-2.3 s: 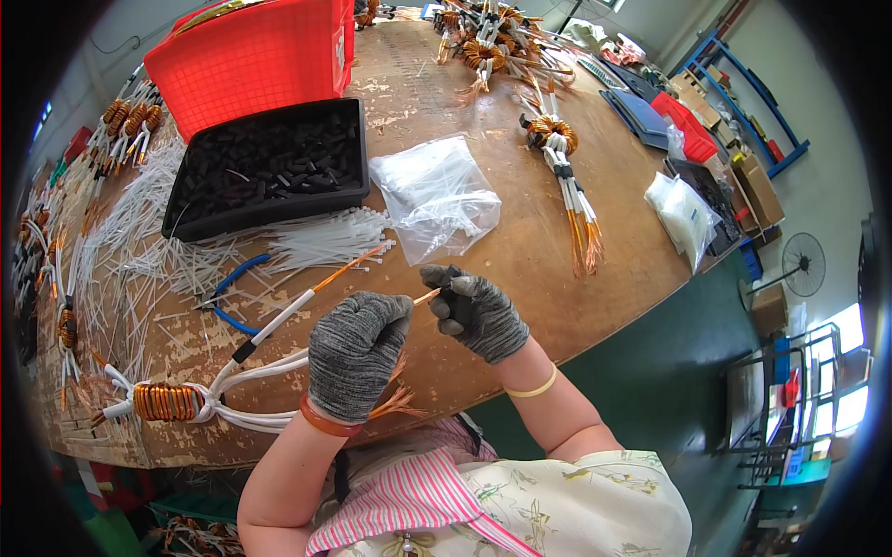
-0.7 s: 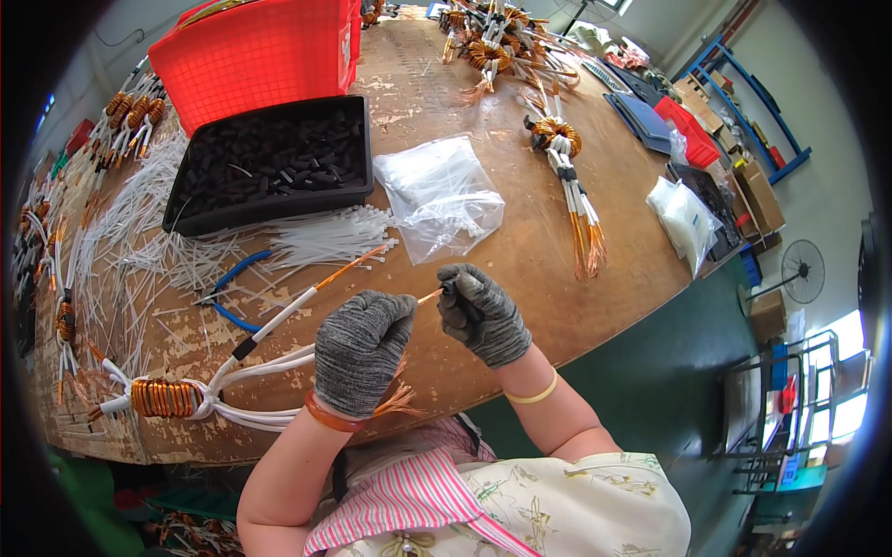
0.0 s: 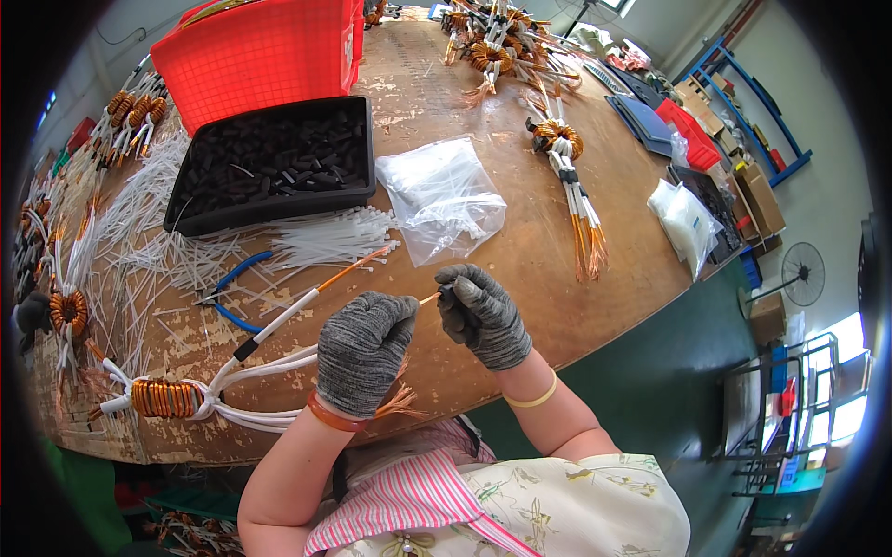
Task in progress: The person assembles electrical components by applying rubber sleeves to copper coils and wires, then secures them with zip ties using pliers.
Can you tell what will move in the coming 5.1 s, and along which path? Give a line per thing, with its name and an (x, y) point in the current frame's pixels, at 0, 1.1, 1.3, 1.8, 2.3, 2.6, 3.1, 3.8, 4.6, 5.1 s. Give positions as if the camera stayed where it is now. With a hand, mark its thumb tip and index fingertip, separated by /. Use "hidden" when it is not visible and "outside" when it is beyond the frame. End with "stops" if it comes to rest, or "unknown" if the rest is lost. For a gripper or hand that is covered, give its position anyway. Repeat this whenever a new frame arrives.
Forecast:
black rubber sleeve: (445, 292) (420, 297) (404, 307) (397, 305) (347, 312) (356, 314) (354, 324) (281, 348) (266, 351) (266, 353)
left hand: (407, 320)/(411, 309) (381, 322)/(384, 309) (380, 327)/(379, 313) (346, 347)/(343, 328) (272, 372)/(267, 354) (271, 369)/(265, 356) (268, 364)/(262, 353) (260, 369)/(252, 361) (256, 364)/(232, 327) (258, 363)/(237, 326)
right hand: (463, 282)/(442, 278) (430, 292)/(420, 291) (411, 302)/(402, 299) (402, 310)/(387, 307) (358, 320)/(337, 317) (337, 342)/(322, 321) (351, 318)/(343, 312) (281, 363)/(281, 342) (276, 350)/(280, 349) (318, 353)/(312, 348)

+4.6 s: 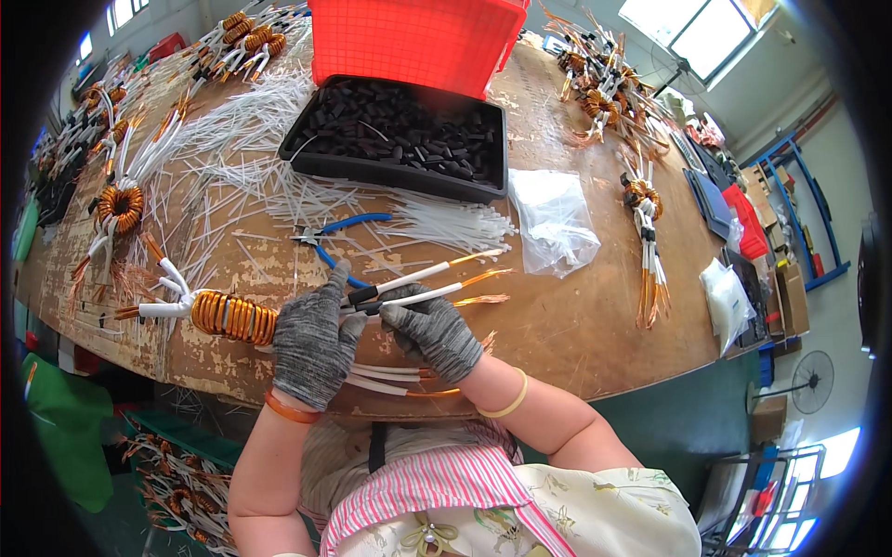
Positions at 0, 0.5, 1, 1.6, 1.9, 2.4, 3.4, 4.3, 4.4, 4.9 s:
copper coil with white-sleeved leads: (234, 317) (232, 319) (231, 318) (234, 319) (238, 320) (252, 319) (262, 319) stops
black rubber sleeve: (368, 306) (366, 309) (358, 284) (367, 300) (367, 295) (376, 301) stops
black rubber sleeve: hidden hidden hidden hidden hidden hidden (566, 297) (548, 293) (546, 292) (538, 293)
left hand: (353, 316)/(342, 273) (352, 316)/(345, 273) (350, 297)/(336, 269) (423, 339)/(429, 320) (421, 325)/(429, 312) (492, 320)/(506, 305) (503, 313)/(510, 300) (504, 310)/(510, 298) unknown
right hand: (383, 308)/(381, 308) (418, 323)/(407, 317) (454, 305)/(447, 312) (478, 317)/(456, 319) (532, 297)/(513, 298) (554, 295)/(532, 296) (591, 280)/(565, 279) (570, 279)/(540, 286) (568, 279)/(537, 286) (560, 281)/(531, 282)

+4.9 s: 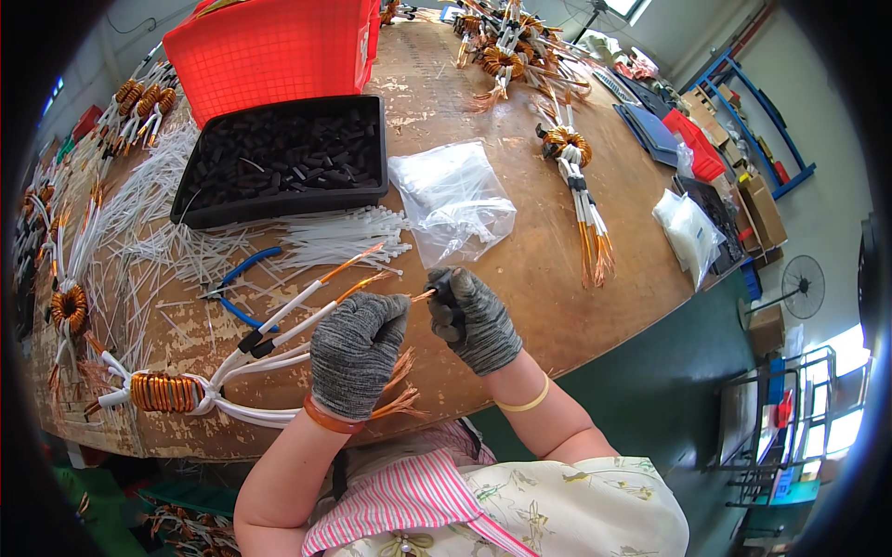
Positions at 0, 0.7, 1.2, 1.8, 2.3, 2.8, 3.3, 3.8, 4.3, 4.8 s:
black rubber sleeve: (263, 347) (263, 347) (261, 346) (263, 347) (259, 337) (250, 328) (251, 325) (252, 325) (245, 342) (257, 344)
black rubber sleeve: (440, 290) (410, 302) (401, 304) (350, 321) (326, 322) (301, 302) (257, 343) (263, 340) (252, 355) (265, 351)
right hand: (461, 271)/(433, 279) (419, 296)/(406, 290) (408, 299)/(395, 293) (360, 315)/(348, 308) (330, 324)/(322, 307) (302, 317)/(299, 306) (252, 347)/(257, 326) (269, 340)/(275, 343) (326, 325)/(319, 331) (342, 344)/(326, 347)

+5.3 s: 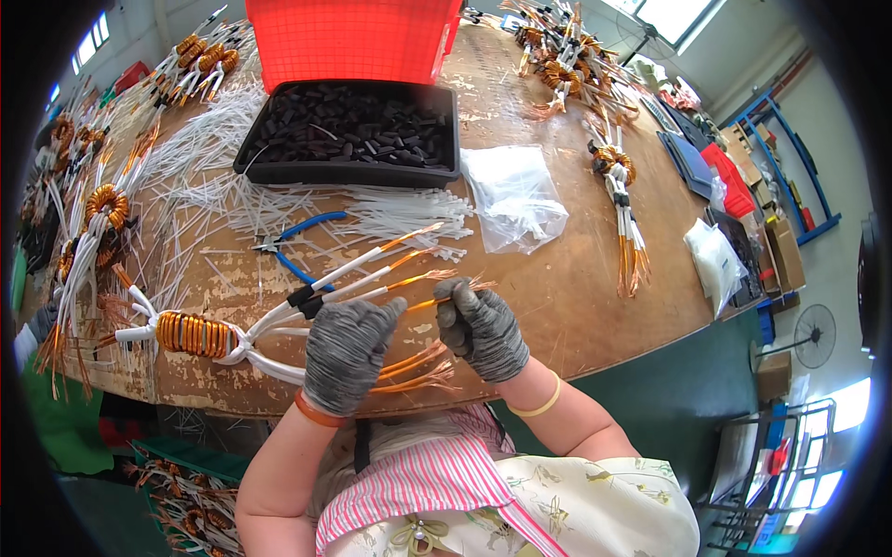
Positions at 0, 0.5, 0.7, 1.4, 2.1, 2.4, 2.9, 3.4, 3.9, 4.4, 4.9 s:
black rubber sleeve: hidden hidden hidden hidden (497, 285) (493, 289) (472, 295) (462, 302) (457, 305) (455, 293) (415, 303)
left hand: (387, 329)/(398, 308) (444, 309)/(448, 289) (453, 313)/(462, 299) (451, 308)/(458, 297) (449, 302)/(452, 294) (452, 305)/(455, 296) (454, 309)/(458, 297) (445, 312)/(446, 300) (412, 317)/(415, 302) (404, 309)/(406, 296) (395, 327)/(397, 308)
right hand: (459, 288)/(438, 295) (501, 282)/(475, 294) (503, 285)/(480, 298) (501, 292)/(504, 275) (518, 275)/(491, 280) (513, 275)/(486, 284) (488, 286)/(464, 291) (475, 293)/(461, 291) (470, 297)/(454, 294) (467, 295)/(452, 291) (416, 315)/(407, 295)

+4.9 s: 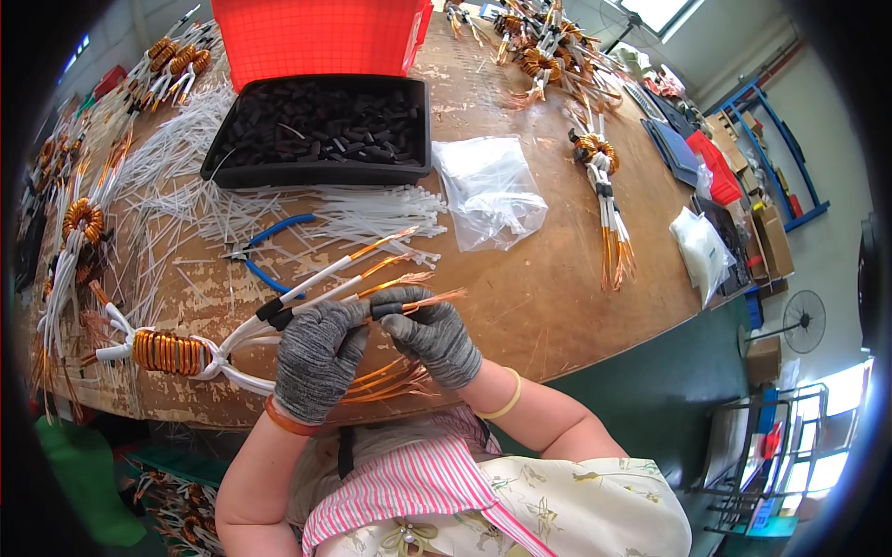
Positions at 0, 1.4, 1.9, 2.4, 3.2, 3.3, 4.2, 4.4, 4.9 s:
black rubber sleeve: (280, 317) (280, 306) (277, 318) (278, 339) (274, 359) (271, 364) (290, 334) (291, 330) (284, 337)
black rubber sleeve: (286, 323) (288, 328) (283, 333) (283, 349) (279, 377) (274, 376) (292, 344) (293, 340) (287, 347)
black rubber sleeve: (386, 309) (290, 338) (284, 341) (285, 355) (278, 383) (274, 383) (291, 353) (292, 350) (286, 356)
left hand: (366, 335)/(366, 316) (257, 317)/(247, 280) (254, 327)/(252, 299) (261, 348)/(256, 333) (260, 364)/(258, 346) (252, 370)/(250, 346) (277, 415)/(287, 398) (257, 399)/(267, 388) (265, 405)/(261, 393)
right hand: (387, 322)/(378, 301) (291, 345)/(292, 341) (362, 288)/(347, 273) (421, 272)/(397, 270) (473, 288)/(468, 264) (416, 312)/(417, 271) (397, 395)/(386, 378) (396, 400)/(385, 384) (440, 354)/(399, 368)

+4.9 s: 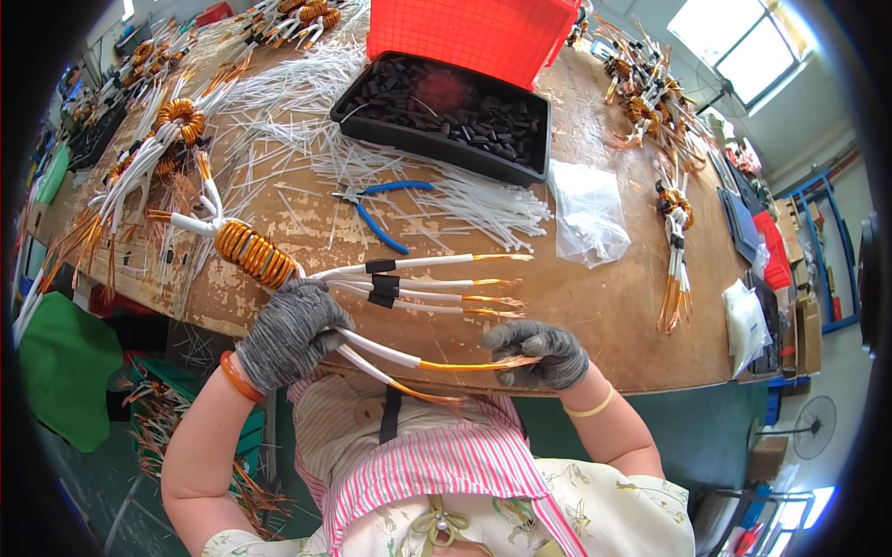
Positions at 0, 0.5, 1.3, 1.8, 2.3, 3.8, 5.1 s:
copper coil with white-sleeved leads: (255, 255) (257, 255) (265, 256) (269, 256) (278, 255) (273, 255) (261, 256)
black rubber sleeve: (381, 299) (382, 301) (388, 297) (395, 298) (399, 296) (396, 298) (383, 303)
black rubber sleeve: hidden hidden hidden (588, 312) (548, 317) (538, 321) (499, 349)
left hand: (339, 340)/(342, 327) (386, 336)/(380, 326) (419, 350)/(423, 337) (503, 358)/(513, 341) (495, 358)/(504, 346) (498, 353)/(504, 340) (425, 362)/(430, 347)
right hand: (531, 334)/(481, 342) (513, 345)/(500, 334) (566, 316)/(541, 325) (600, 292)/(581, 300) (566, 305)/(540, 298) (557, 306)/(535, 305) (488, 378)/(487, 351)

